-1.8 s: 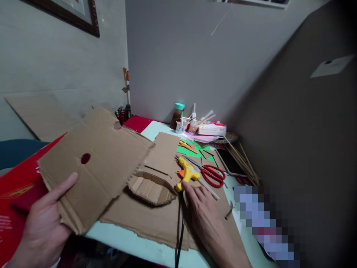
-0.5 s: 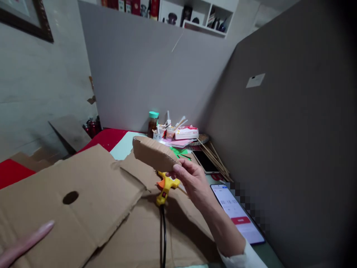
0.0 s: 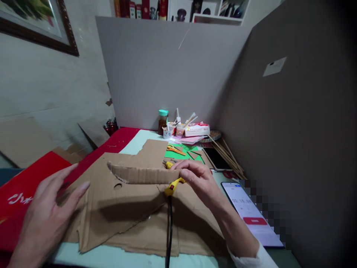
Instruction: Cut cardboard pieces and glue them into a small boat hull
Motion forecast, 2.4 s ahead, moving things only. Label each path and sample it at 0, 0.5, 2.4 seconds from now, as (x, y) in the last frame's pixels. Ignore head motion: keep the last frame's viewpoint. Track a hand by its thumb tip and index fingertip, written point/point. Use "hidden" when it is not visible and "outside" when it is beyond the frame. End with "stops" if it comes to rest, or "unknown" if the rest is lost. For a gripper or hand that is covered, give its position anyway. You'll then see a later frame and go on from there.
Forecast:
cardboard sheet with round holes: (122, 199) (119, 212) (128, 191)
small cardboard boat hull: (144, 174) (143, 177) (153, 145)
left hand: (87, 180)/(78, 165) (128, 181)/(128, 163) (104, 191)/(99, 180)
right hand: (178, 170)/(175, 176) (164, 186)/(163, 188) (180, 175)/(182, 176)

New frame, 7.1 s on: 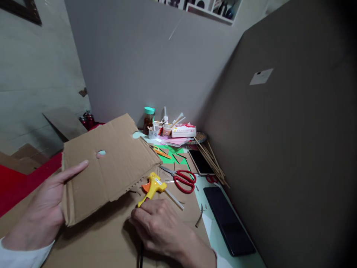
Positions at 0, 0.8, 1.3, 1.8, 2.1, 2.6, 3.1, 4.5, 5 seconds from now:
cardboard sheet with round holes: hidden (123, 167) (122, 166) (122, 162) (122, 160) (112, 163) (111, 164) (124, 200) (131, 175)
red-handled scissors: (180, 179) (180, 179) (180, 179) (180, 179) (180, 179) (177, 175) (176, 174) (191, 178) (189, 180)
right hand: (138, 220)/(139, 226) (154, 184)/(156, 203) (150, 184)/(144, 214) (148, 190)/(146, 214) (157, 182)/(152, 204) (187, 177)/(180, 175) (183, 178)/(181, 175) (175, 172)/(177, 165) (176, 170)/(177, 166)

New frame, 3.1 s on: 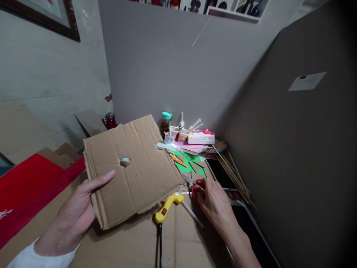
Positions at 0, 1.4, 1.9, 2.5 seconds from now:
cardboard sheet with round holes: (131, 170) (145, 212) (150, 184) (148, 165)
red-handled scissors: (194, 186) (217, 198) (213, 199) (202, 213)
left hand: (116, 178)/(120, 166) (134, 187)/(142, 170) unknown
right hand: (200, 190)/(198, 187) (197, 188)/(197, 178) (197, 185)/(196, 179) (183, 192)/(182, 175)

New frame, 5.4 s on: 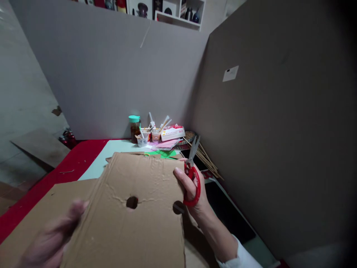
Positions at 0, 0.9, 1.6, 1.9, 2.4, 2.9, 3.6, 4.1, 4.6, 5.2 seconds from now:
cardboard sheet with round holes: (137, 212) (87, 169) (90, 172) (92, 173) (94, 172) (85, 165) (98, 168) (100, 169) (106, 173) (105, 177)
red-handled scissors: (192, 175) (168, 196) (164, 205) (164, 206) (165, 203) (159, 208) (150, 218) stops
left hand: (87, 201)/(106, 203) (67, 183)/(70, 168) (70, 187)/(74, 173) (73, 186)/(77, 171) (78, 183)/(77, 173) (67, 178)/(66, 167) (80, 181)/(83, 170) (82, 183)/(84, 172) (90, 183)/(90, 168) (90, 187)/(91, 170)
right hand: (177, 168)/(178, 164) (151, 199)/(151, 189) (142, 206)/(146, 196) (144, 203)/(146, 195) (146, 202)/(148, 193) (140, 213)/(143, 206) (129, 231)/(135, 209) (132, 228)/(139, 220) (132, 224)/(147, 228) (128, 223)/(150, 227)

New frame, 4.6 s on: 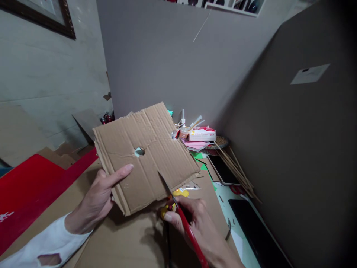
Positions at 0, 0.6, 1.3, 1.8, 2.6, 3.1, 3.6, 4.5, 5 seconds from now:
cardboard sheet with round holes: (145, 158) (145, 161) (141, 159) (135, 147) (139, 147) (140, 150) (138, 150) (136, 151) (133, 144)
red-handled scissors: (180, 213) (180, 213) (176, 209) (175, 202) (173, 205) (173, 204) (175, 206) (176, 212) (180, 213)
left hand: (135, 164)/(131, 150) (136, 167)/(133, 152) (134, 167)/(134, 153) (134, 173)/(140, 160) (138, 179)/(142, 161) (139, 178)/(141, 158) (138, 181)/(142, 167) (137, 181)/(140, 158) (136, 182)/(138, 159)
right hand: (163, 213)/(173, 221) (160, 210)/(177, 222) (157, 206)/(168, 221) (153, 199)/(170, 215) (150, 201)/(170, 216) (152, 197)/(167, 217) (152, 196)/(173, 219) (146, 200)/(176, 235) (148, 214)/(186, 231)

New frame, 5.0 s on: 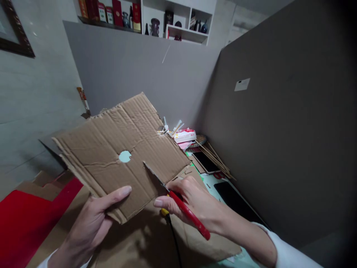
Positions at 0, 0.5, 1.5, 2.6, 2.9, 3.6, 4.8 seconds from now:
cardboard sheet with round holes: (126, 155) (124, 155) (127, 159) (118, 152) (119, 151) (119, 152) (137, 188)
red-handled scissors: (175, 198) (176, 196) (170, 195) (166, 192) (166, 189) (163, 187) (190, 212)
left hand: (135, 185)/(132, 168) (136, 185)/(134, 166) (136, 182)/(138, 172) (131, 183)/(134, 178) (132, 185)/(138, 187) (134, 186)/(139, 187) (102, 165)/(115, 151)
right hand: (151, 205)/(182, 211) (153, 202)/(177, 208) (149, 200)/(170, 198) (141, 198)/(168, 197) (138, 192)/(168, 194) (137, 194)/(165, 191) (167, 239)/(190, 221)

